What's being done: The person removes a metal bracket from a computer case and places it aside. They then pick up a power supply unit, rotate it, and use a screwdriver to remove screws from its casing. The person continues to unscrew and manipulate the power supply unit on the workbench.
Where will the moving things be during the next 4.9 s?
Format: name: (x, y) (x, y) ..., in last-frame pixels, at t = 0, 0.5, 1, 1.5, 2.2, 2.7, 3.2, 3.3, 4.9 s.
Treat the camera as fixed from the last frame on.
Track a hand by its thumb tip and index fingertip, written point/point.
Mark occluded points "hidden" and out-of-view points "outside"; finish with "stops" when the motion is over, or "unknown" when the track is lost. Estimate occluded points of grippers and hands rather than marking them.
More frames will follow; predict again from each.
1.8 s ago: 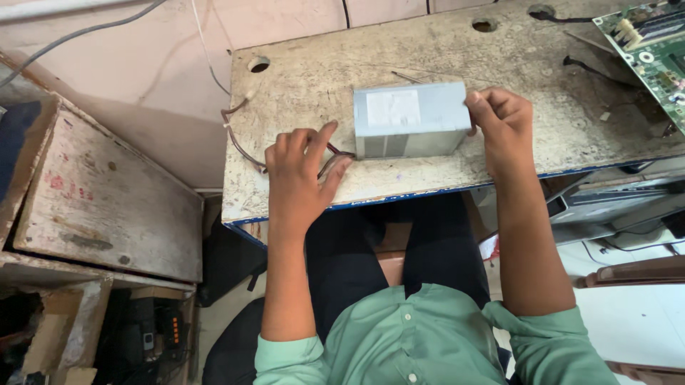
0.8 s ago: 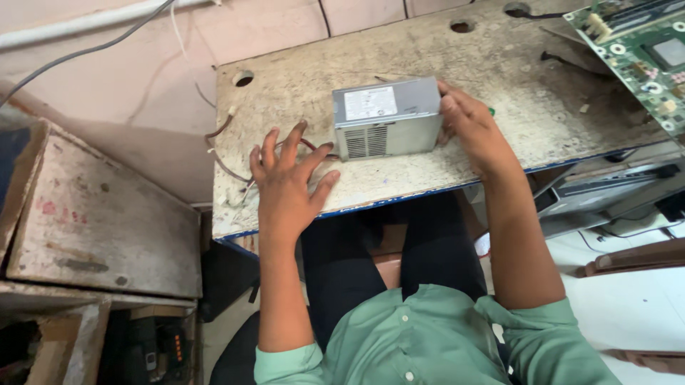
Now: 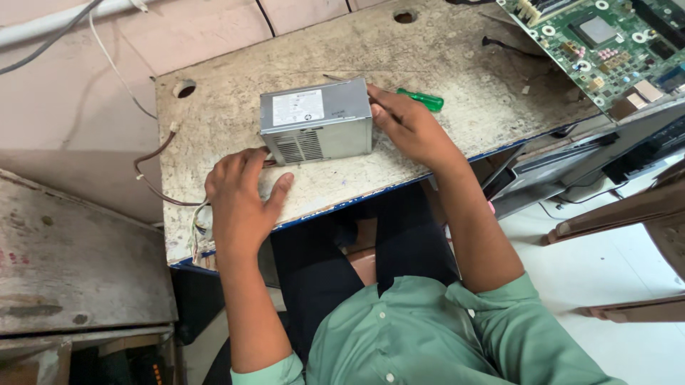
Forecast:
large green-handled screwdriver: hidden hidden hidden (484, 38) (426, 60) (429, 61) (411, 49) (416, 39) (460, 2)
small green-handled screwdriver: (390, 91) (390, 91) (390, 91) (390, 91) (390, 91) (390, 91) (417, 116) (418, 112) (435, 97)

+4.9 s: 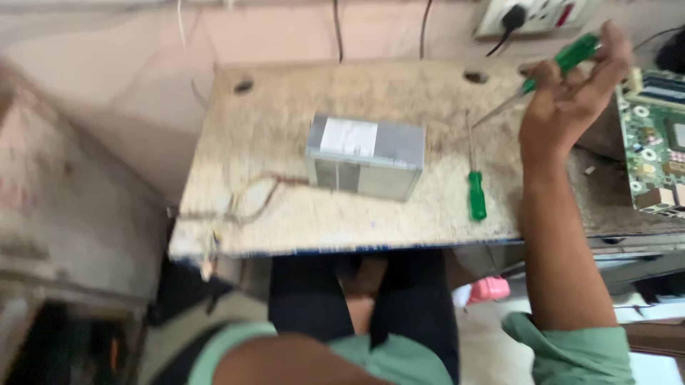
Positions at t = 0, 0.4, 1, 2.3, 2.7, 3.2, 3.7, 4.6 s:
large green-handled screwdriver: (532, 84) (540, 86) (540, 88) (519, 100) (482, 61) (433, 67) (438, 63) (472, 68)
right hand: (549, 68)/(598, 39) (559, 72)/(610, 39) (564, 67)/(617, 47) (540, 77)/(563, 46) (516, 24)/outside (457, 31)/outside (462, 22)/outside (510, 26)/outside

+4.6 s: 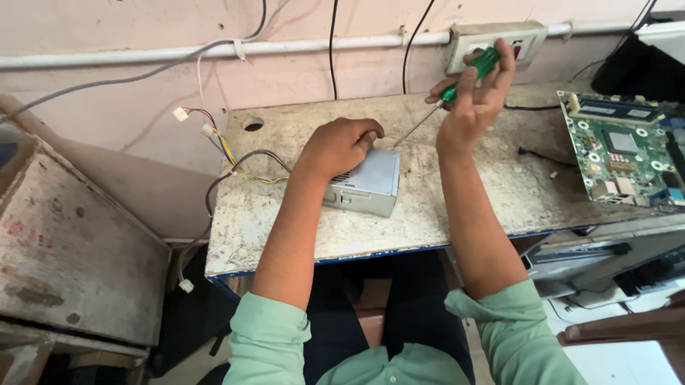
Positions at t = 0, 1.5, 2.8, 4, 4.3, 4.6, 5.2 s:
grey metal power supply unit: (360, 180) (361, 179) (338, 187) (359, 178) stops
large green-handled screwdriver: (445, 98) (399, 102) hidden hidden hidden (402, 101) (415, 96)
left hand: (371, 138)/(380, 135) (389, 124)/(389, 121) (361, 133)/(355, 140) (397, 133)/(400, 132) (396, 139)/(405, 133) (404, 131)/(404, 129) (409, 128)/(410, 127)
right hand: (469, 68)/(497, 42) (410, 54)/(399, 49) (383, 76)/(395, 47) unknown

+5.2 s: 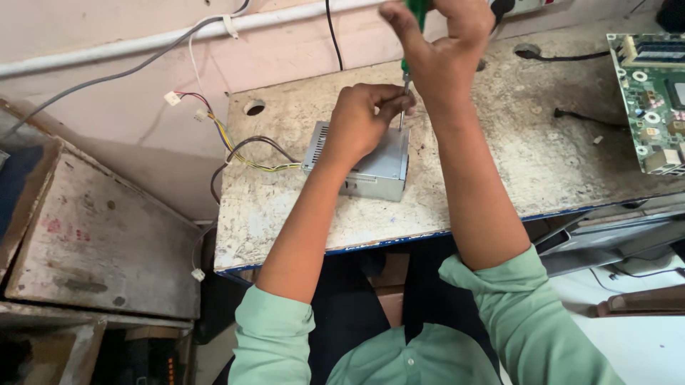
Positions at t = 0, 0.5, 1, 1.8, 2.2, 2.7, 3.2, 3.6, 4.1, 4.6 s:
large green-handled screwdriver: (407, 64) (410, 65) (408, 64) (413, 64) (411, 69) (412, 67) (385, 66) (389, 62) (417, 43) (451, 13)
left hand: (408, 101)/(410, 98) (414, 103)/(405, 100) (408, 102)/(407, 99) (402, 100)/(413, 91) (410, 102)/(409, 87) (409, 103)/(409, 97) (403, 101)/(397, 96) (400, 107)/(398, 100) (396, 129)/(402, 114) (408, 111)/(409, 104)
right hand: (385, 9)/(410, 7) (389, 11)/outside (398, 15)/outside (405, 0)/outside (415, 20)/(417, 1) (393, 25)/outside (390, 25)/outside (377, 35)/outside (426, 5)/outside (438, 10)/outside

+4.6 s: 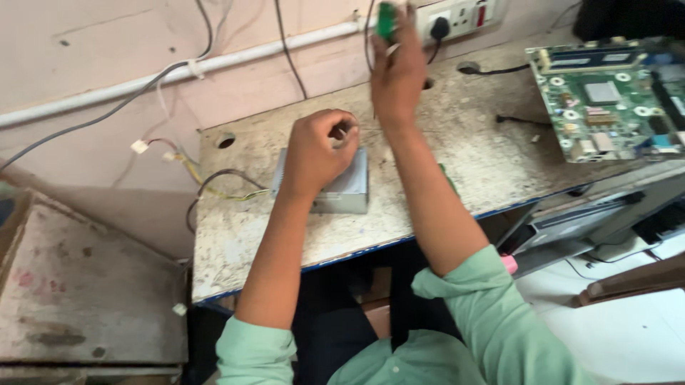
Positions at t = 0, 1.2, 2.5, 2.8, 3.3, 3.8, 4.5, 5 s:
grey metal power supply unit: (323, 181) (323, 181) (336, 177) (339, 176) (325, 175) stops
large green-handled screwdriver: (387, 43) (391, 49) (357, 123) (354, 129) (351, 143) (351, 143) (344, 145) (348, 141)
left hand: (359, 130)/(360, 123) (345, 117)/(345, 105) (322, 140)/(316, 144) (323, 137)/(320, 139) (359, 171)/(369, 159) (359, 170)/(369, 163) (358, 173)/(366, 165) (365, 175)/(361, 162)
right hand: (375, 41)/(394, 13) (384, 48)/(404, 4) (357, 82)/(355, 55) (345, 91)/(350, 64) (363, 108)/(347, 97) (348, 92)/(339, 89) (337, 100)/(335, 81) (317, 108)/(335, 90)

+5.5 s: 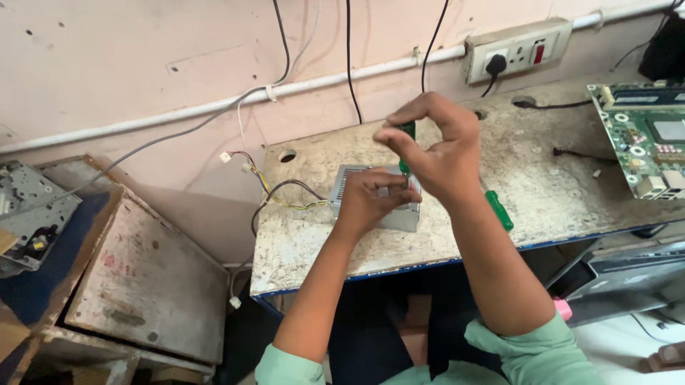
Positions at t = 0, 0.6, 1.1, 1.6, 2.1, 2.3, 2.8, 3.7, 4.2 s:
large green-handled screwdriver: (407, 167) (399, 162) (411, 160) (416, 159) (415, 155) (467, 110) hidden hidden (423, 113)
left hand: (414, 196)/(414, 187) (411, 193)/(414, 186) (409, 214)/(410, 198) (401, 218)/(404, 198) (402, 216)/(406, 201) (401, 213)/(403, 202) (401, 208)/(399, 201) (535, 180)/(540, 168) (569, 185)/(579, 170)
right hand: (379, 137)/(395, 125) (380, 137)/(376, 107) (397, 131)/(395, 105) (415, 131)/(405, 112) (424, 122)/(414, 103) (490, 82)/(491, 62) (402, 121)/(406, 105) (406, 124)/(406, 106) (412, 116)/(429, 83)

